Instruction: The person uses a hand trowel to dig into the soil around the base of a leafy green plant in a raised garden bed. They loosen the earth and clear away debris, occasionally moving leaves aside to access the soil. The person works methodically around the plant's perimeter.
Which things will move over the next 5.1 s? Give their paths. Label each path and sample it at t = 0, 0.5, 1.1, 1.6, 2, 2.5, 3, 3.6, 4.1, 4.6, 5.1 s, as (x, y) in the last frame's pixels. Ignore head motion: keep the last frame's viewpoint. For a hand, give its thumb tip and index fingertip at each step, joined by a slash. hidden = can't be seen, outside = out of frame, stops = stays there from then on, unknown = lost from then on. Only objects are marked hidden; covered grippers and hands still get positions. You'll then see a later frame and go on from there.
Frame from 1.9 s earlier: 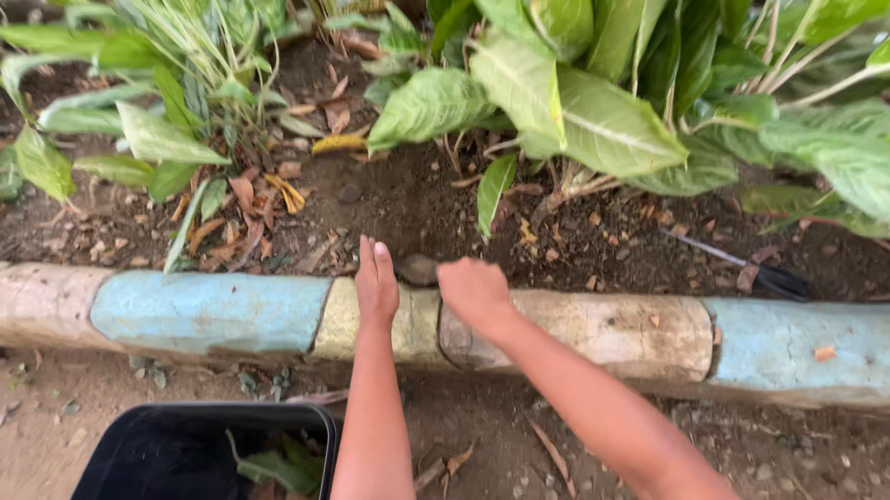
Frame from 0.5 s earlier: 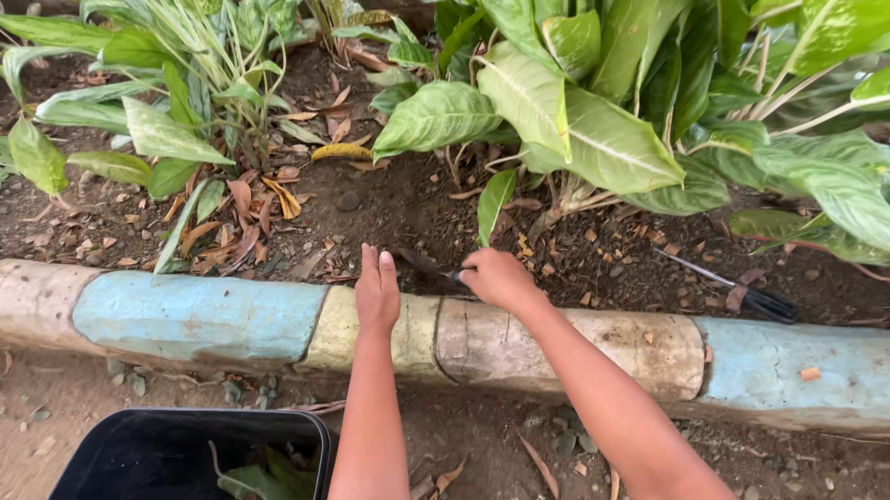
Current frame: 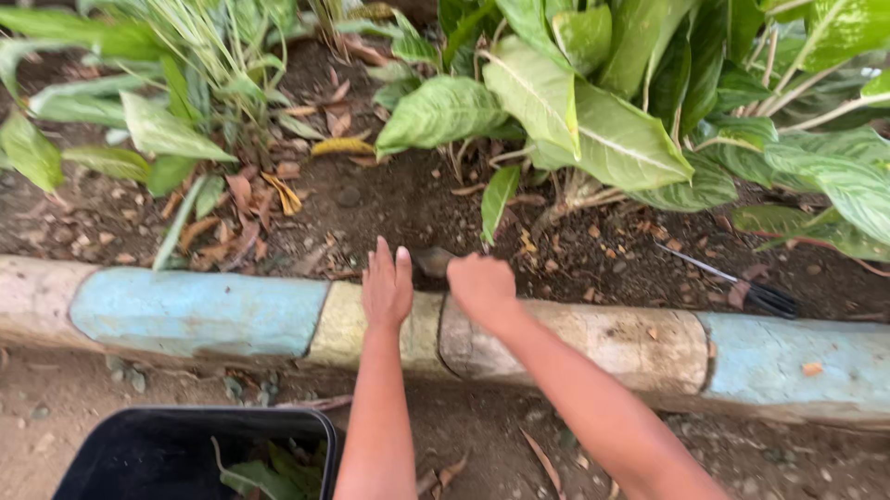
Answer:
hand trowel with black handle: (438, 262) (438, 275) (468, 218) (520, 271) (574, 304) (553, 299) (537, 295) (489, 248) (482, 242) (465, 224) (485, 245)
left hand: (404, 251)/(380, 237) (402, 246)/(376, 234) (402, 245)/(376, 231) (422, 227)/(420, 231) (457, 221)/(458, 229) (437, 219)/(451, 222) (410, 227)/(427, 226) (394, 222)/(407, 219) (408, 239)/(401, 235) (410, 235)/(406, 232) (418, 231)/(416, 229)
right hand: (465, 289)/(464, 290) (463, 287)/(467, 280) (485, 253)/(476, 234) (558, 291)/(550, 277) (622, 305)/(625, 300) (588, 310)/(592, 293) (571, 301)/(584, 293) (520, 271)/(516, 263) (516, 267)/(510, 256) (486, 263)/(475, 250) (517, 265)/(504, 253)

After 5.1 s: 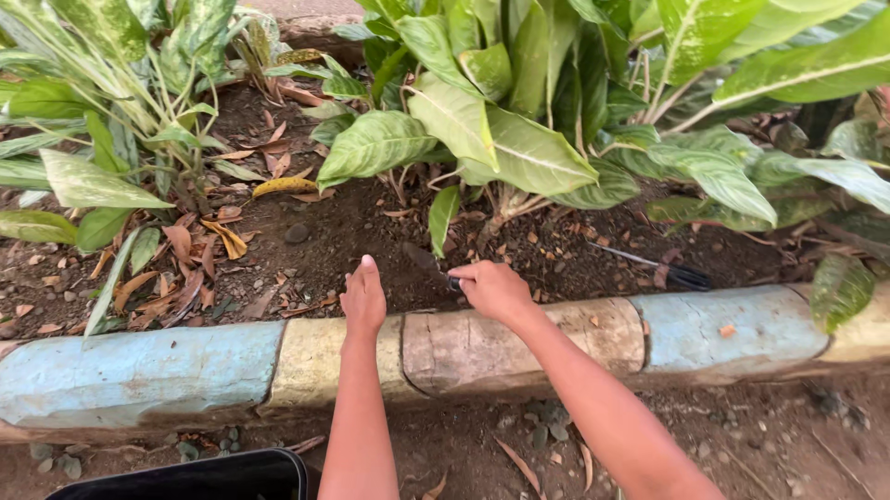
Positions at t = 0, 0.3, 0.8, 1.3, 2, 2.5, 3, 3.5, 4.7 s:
hand trowel with black handle: (431, 267) (433, 307) (462, 312) (529, 297) (518, 251) (558, 258) (586, 269) (614, 274) (576, 274)
left hand: (367, 263)/(365, 262) (378, 260)/(374, 258) (392, 262)/(382, 259) (409, 259)/(400, 262) (431, 252)/(429, 257) (438, 246)/(431, 248) (466, 240)/(459, 233) (459, 236)/(458, 231) (473, 230)/(463, 223)
right hand: (462, 282)/(449, 273) (470, 311)/(457, 307) (493, 307)/(486, 305) (561, 284)/(568, 272) (560, 258)/(573, 249) (597, 266)/(612, 252) (613, 271)/(616, 273) (645, 295)/(646, 299) (609, 283)/(611, 281)

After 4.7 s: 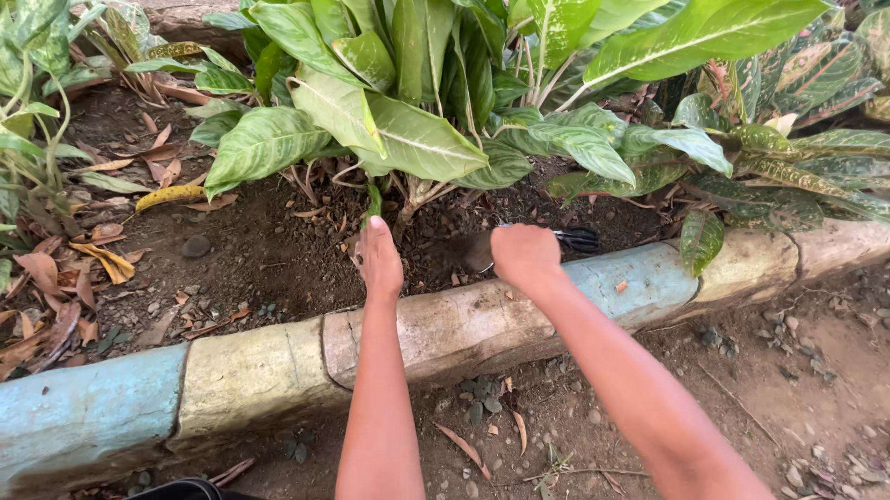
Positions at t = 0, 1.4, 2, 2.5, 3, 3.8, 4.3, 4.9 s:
hand trowel with black handle: (480, 253) (443, 270) (472, 217) (462, 227) (498, 262) (500, 226) (495, 228) (484, 244)
left hand: (375, 221)/(369, 216) (355, 227)/(353, 224) (358, 225)/(353, 219) (371, 225)/(370, 219) stops
right hand: (510, 258)/(512, 255) (470, 267)/(468, 261) (504, 216)/(510, 205) (503, 230)/(498, 226) (521, 266)/(521, 267) (532, 245)/(533, 242) (529, 247)/(532, 243) (525, 246)/(517, 240)

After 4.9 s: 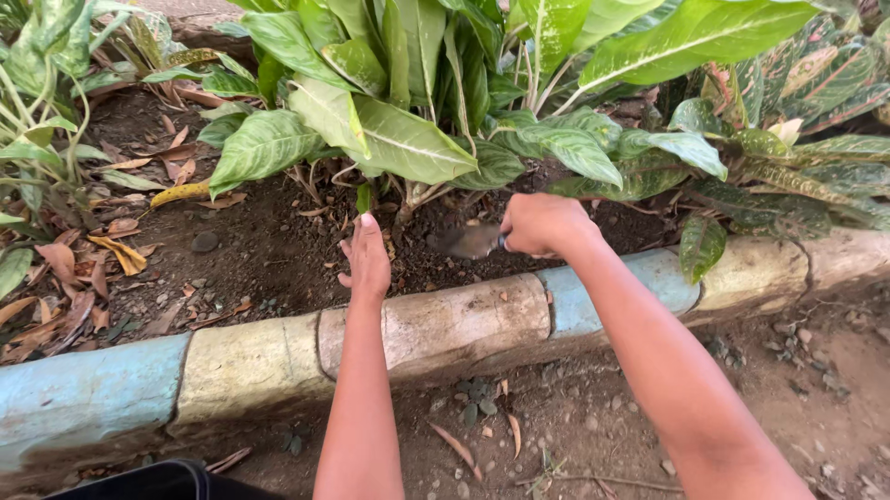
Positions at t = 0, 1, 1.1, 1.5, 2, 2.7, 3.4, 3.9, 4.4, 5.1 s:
hand trowel with black handle: (477, 242) (441, 267) (456, 240) (461, 251) (474, 232) (502, 270) (496, 259) (496, 268) (517, 263) (526, 257)
left hand: (367, 215)/(362, 211) (343, 229)/(343, 228) (343, 231)/(344, 229) (352, 228)/(352, 228) (362, 222)/(358, 218) (382, 221)/(375, 214) (395, 225)/(381, 216) (432, 229)/(413, 219) (442, 235)/(421, 226) (408, 234)/(393, 226)
right hand: (517, 244)/(511, 238) (475, 270)/(492, 278) (491, 241)/(511, 253) (485, 259)/(510, 247) (497, 241)/(526, 235) (529, 273)/(558, 260) (523, 287)/(531, 282) (524, 265)/(534, 269) (550, 277)/(548, 275) (568, 257)/(564, 257)

